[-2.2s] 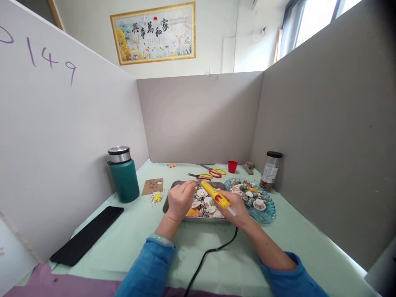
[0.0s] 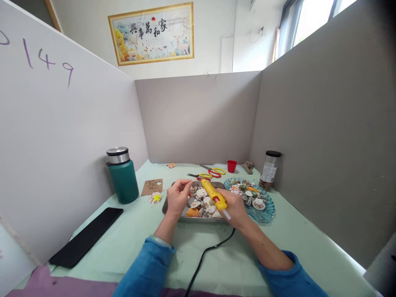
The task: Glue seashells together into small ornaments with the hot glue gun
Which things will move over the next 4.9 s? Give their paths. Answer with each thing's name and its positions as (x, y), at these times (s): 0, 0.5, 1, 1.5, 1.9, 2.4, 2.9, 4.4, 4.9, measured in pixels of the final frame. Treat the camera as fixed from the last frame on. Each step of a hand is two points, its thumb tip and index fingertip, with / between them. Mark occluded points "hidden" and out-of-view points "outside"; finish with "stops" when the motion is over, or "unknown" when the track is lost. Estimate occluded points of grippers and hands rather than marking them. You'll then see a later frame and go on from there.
yellow hot glue gun: (214, 195) (214, 196) (214, 194) (219, 190) stops

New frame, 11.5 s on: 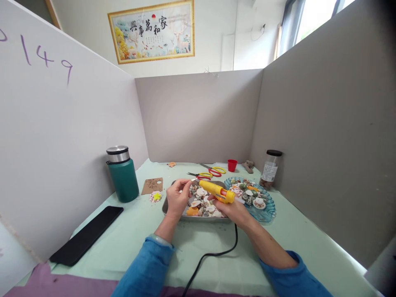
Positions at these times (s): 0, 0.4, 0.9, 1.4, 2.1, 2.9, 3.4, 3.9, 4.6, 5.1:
yellow hot glue gun: (217, 191) (219, 190) (218, 190) (216, 193) (208, 200) (201, 209) stops
right hand: (215, 203)/(209, 201) (216, 202)/(210, 199) (215, 202)/(209, 200) (215, 204)/(209, 202) (206, 209)/(209, 203) (214, 197)/(211, 196) (208, 185)/(207, 178) (212, 180)/(208, 172) (206, 186)/(204, 181) (203, 187)/(202, 179)

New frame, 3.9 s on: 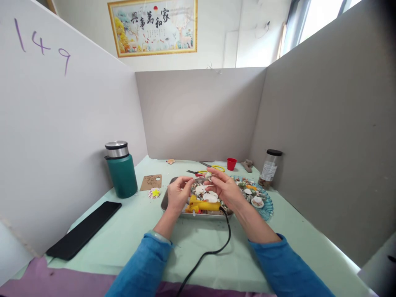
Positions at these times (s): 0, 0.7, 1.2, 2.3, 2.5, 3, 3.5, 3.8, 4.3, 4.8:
small greenish shell ornament: (208, 176) (201, 179) (200, 180) (202, 179) (204, 180) (200, 181) stops
left hand: (193, 181)/(192, 181) (195, 182)/(195, 183) (195, 183)/(195, 183) (194, 182)/(195, 178) (197, 183)/(197, 178) (201, 187)/(200, 181) stops
right hand: (212, 178)/(208, 170) (206, 183)/(204, 178) (203, 184)/(202, 177) (205, 183)/(204, 176) (208, 181)/(206, 176) (204, 183)/(203, 180) (202, 183)/(203, 183) stops

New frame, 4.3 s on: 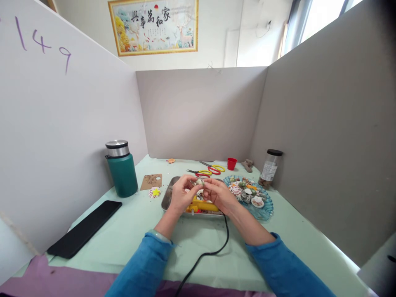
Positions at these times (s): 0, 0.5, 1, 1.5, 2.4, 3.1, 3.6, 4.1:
yellow hot glue gun: (200, 205) (200, 205) (200, 205) (200, 205) (200, 205) (200, 205) (205, 183) (220, 175)
small greenish shell ornament: (200, 182) (199, 183) (201, 182) (201, 182) (242, 183) hidden hidden hidden
left hand: (200, 186)/(196, 181) (200, 186)/(197, 182) (199, 185)/(197, 180) (199, 186)/(198, 181) (195, 182)/(195, 184) (181, 173)/(182, 186) (169, 170)/(171, 175) (183, 198)/(188, 197)
right hand: (205, 183)/(203, 183) (205, 183)/(204, 185) (205, 182)/(205, 185) (205, 183)/(204, 187) (245, 183)/(243, 184) (215, 193)/(213, 193) (212, 188)/(208, 184) (214, 184)/(214, 182)

